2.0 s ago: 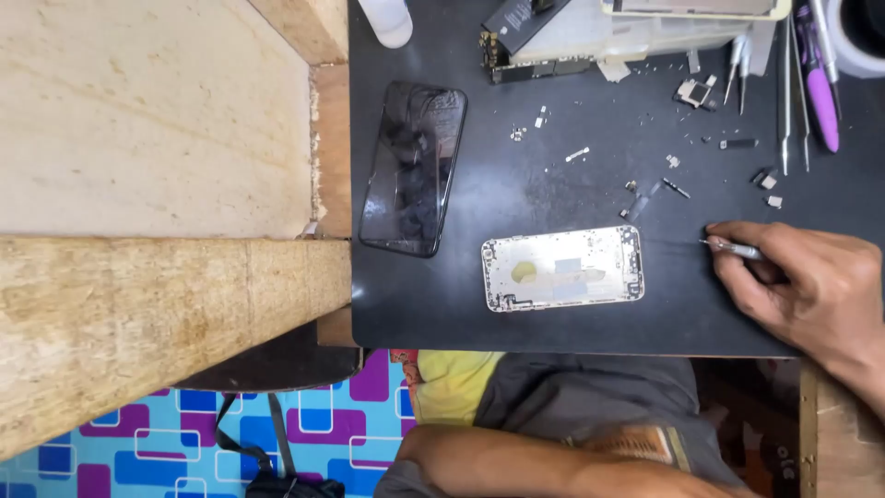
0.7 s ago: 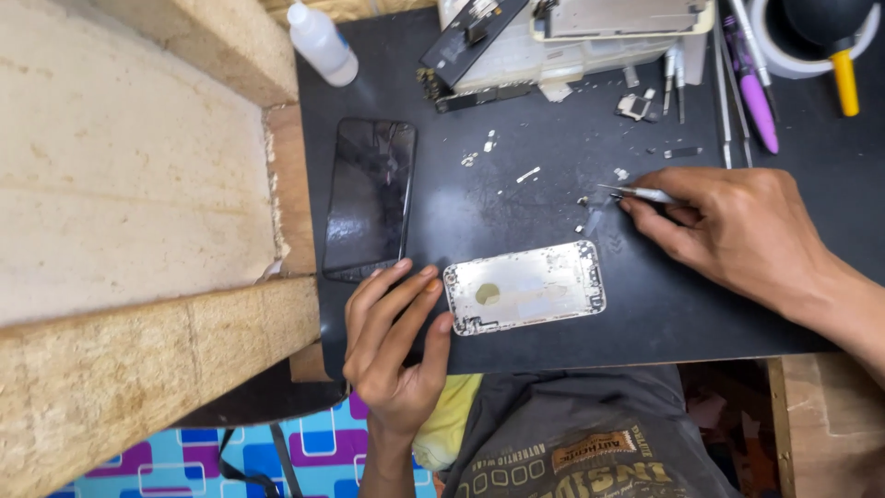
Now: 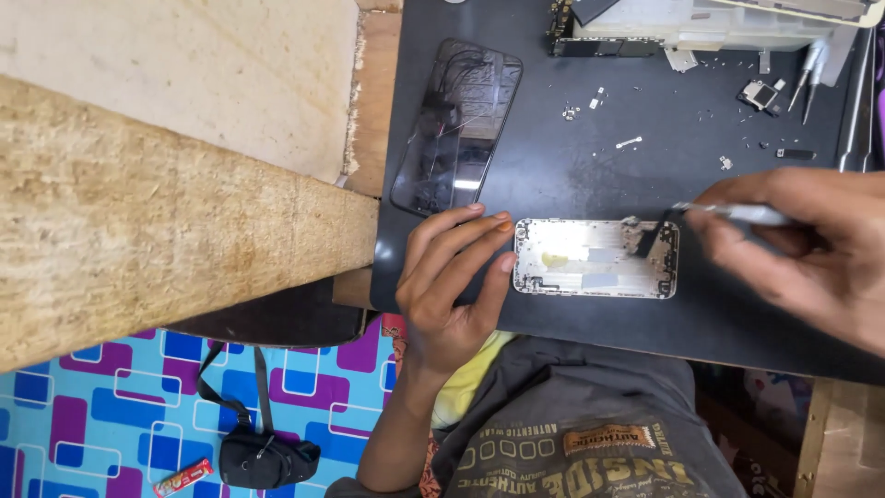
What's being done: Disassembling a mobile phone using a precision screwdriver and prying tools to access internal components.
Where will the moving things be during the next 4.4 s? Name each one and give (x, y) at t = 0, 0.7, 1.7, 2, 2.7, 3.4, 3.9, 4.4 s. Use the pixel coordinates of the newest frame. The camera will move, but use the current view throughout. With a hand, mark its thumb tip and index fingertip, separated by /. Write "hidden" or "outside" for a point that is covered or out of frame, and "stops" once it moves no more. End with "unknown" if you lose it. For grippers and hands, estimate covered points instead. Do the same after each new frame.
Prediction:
red-capped precision screwdriver: (754, 214) (599, 218) (632, 199) stops
black flex cable: (654, 231) (539, 242) (570, 230) stops
left hand: (509, 252)/(512, 231) (501, 247)/(508, 232) (520, 233)/(526, 229) (524, 235)/(524, 229) (519, 235)/(532, 231) (527, 234)/(527, 236) stops
right hand: (699, 237)/(692, 212) (570, 238)/(565, 214) (603, 224)/(606, 206) stops

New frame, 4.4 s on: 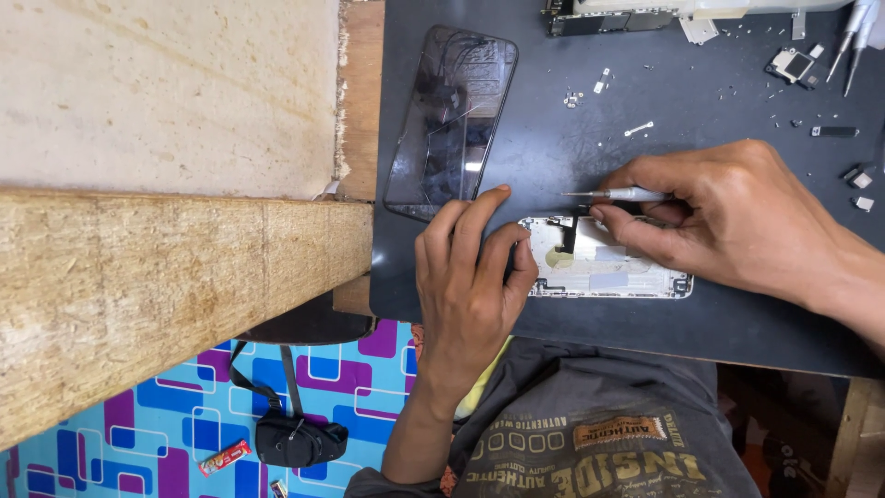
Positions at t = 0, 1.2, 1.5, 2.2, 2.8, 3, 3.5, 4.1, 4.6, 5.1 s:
red-capped precision screwdriver: (635, 195) (646, 191) (758, 128) (717, 127) (555, 238) (547, 238) (543, 243) (542, 241) (545, 234) (545, 232)
black flex cable: (570, 230) (579, 225) (647, 172) (648, 169) stops
silver phone rear housing: (606, 259) (605, 258) (605, 256) (604, 256) (585, 263) stops
left hand: (519, 234)/(521, 238) (512, 242)/(524, 239) (520, 243)/(529, 238) (513, 242)/(521, 236) (485, 241)/(492, 225) (482, 243)/(493, 225) stops
right hand: (601, 222)/(609, 201) (615, 225)/(613, 191) (692, 164)/(693, 145) (699, 152)/(705, 121) (537, 258)/(539, 233) (531, 254)/(534, 236) (533, 248)/(545, 237) (534, 252)/(529, 231) (539, 245)/(528, 223) (543, 242)/(527, 223)

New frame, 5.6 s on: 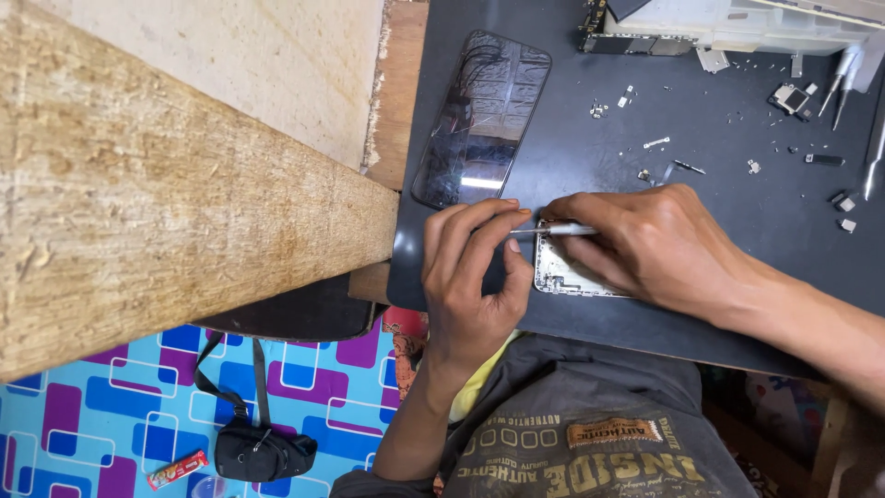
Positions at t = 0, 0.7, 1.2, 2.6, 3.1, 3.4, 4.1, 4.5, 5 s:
red-capped precision screwdriver: (571, 230) (688, 257) (653, 240) (635, 236) stops
left hand: (507, 236)/(525, 216) (531, 241)/(541, 231) (529, 231)/(543, 222) stops
right hand: (560, 238)/(552, 214) (675, 263)/(672, 217) (610, 252)/(611, 229) (591, 250)/(593, 222) (596, 247)/(597, 220) stops

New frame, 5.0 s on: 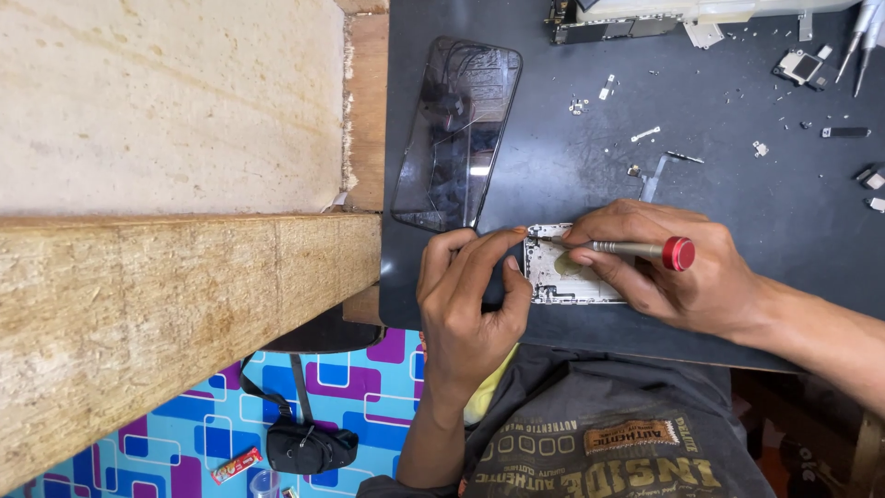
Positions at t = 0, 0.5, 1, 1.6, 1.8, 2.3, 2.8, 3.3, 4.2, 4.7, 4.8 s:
red-capped precision screwdriver: (622, 248) (635, 247) (632, 241) (632, 242) (649, 229) (685, 245) (655, 292) (647, 288) (564, 239) stops
silver phone rear housing: (602, 266) (603, 265) (602, 265) (603, 266) (606, 266) (612, 266) (604, 267) (604, 267) (582, 274) stops
left hand: (505, 254)/(520, 234) (506, 255)/(520, 236) (506, 254)/(521, 234) (520, 247)/(530, 239) (528, 243)/(530, 240) (532, 257)/(535, 250) (558, 271)/(560, 271) (548, 273)/(553, 267) (509, 261)/(510, 258) stops
right hand: (579, 259)/(575, 233) (583, 256)/(585, 232) (584, 252)/(582, 233) (584, 252)/(579, 232) (596, 238)/(599, 219) (651, 256)/(631, 255) (576, 295)/(582, 271) (586, 279)/(574, 254) (544, 255)/(537, 236) (536, 256)/(532, 230) (540, 256)/(530, 231)

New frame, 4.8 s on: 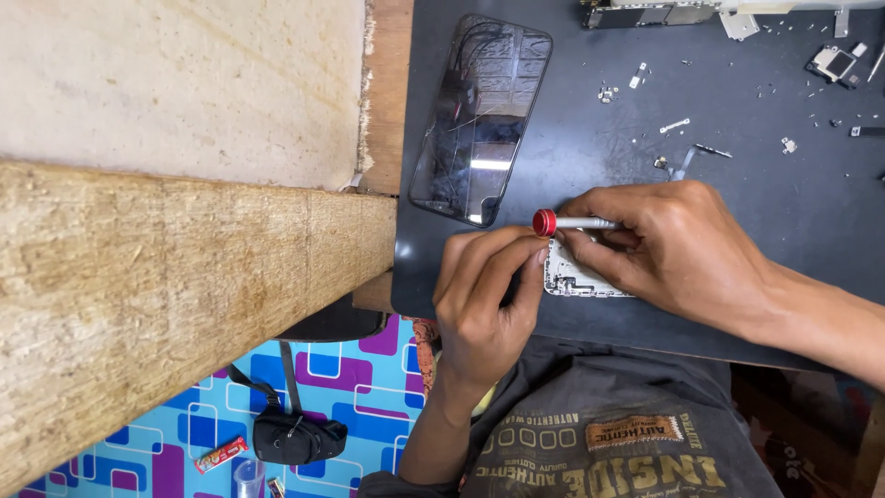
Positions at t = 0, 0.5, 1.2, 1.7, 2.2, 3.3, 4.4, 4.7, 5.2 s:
red-capped precision screwdriver: (590, 223) (590, 238) (636, 176) (654, 212) (645, 208) (652, 203) (655, 199) (669, 198) (660, 201)
right hand: (565, 245)/(555, 219) (573, 253)/(562, 237) (640, 196)/(601, 188) (611, 228)/(624, 211) (602, 226)/(615, 210) (608, 222)/(623, 202) (611, 218)/(627, 201) (624, 212)/(639, 194) (615, 221)/(627, 206)

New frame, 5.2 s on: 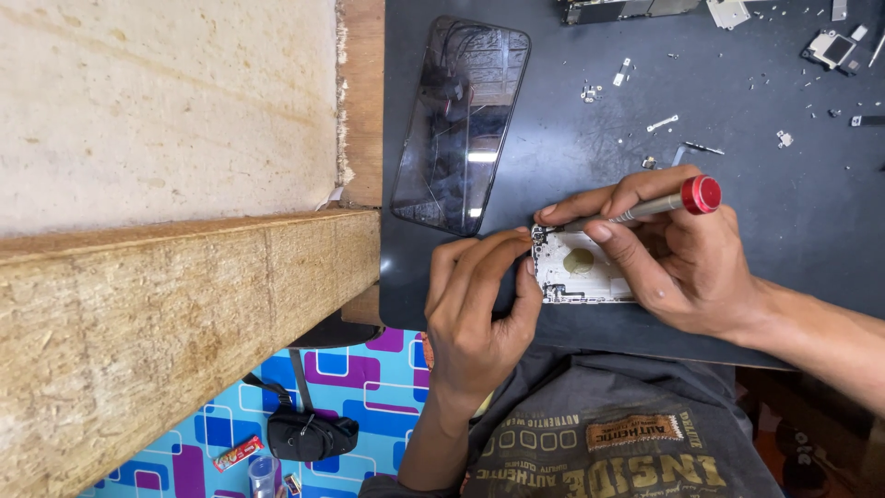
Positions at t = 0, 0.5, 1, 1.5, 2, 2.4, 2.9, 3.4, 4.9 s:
red-capped precision screwdriver: (643, 209) (641, 213) (664, 201) (629, 222) (632, 220) (628, 220) (628, 220) (640, 213) (769, 132)
black flex cable: (679, 154) (679, 154) (679, 154) (679, 154) (679, 154) (679, 154) (679, 154) (679, 154) (673, 172)
silver phone rear housing: (610, 266) (613, 266) (614, 263) (612, 267) (613, 267) (613, 267) (614, 267) (616, 266) (630, 264)
left hand: (528, 256)/(526, 243) (538, 249)/(542, 232) (543, 243)/(546, 238) (523, 254)/(529, 241) (522, 253)/(530, 243) (525, 253)/(529, 243) (525, 252)/(530, 242) (526, 254)/(534, 242) (525, 260)/(532, 244)
right hand: (598, 230)/(609, 215) (596, 233)/(609, 212) (613, 215)/(636, 200) (586, 242)/(603, 221) (587, 241)/(604, 219) (582, 243)/(602, 222) (585, 240)/(600, 221) (595, 232)/(612, 213) (716, 170)/(728, 158)

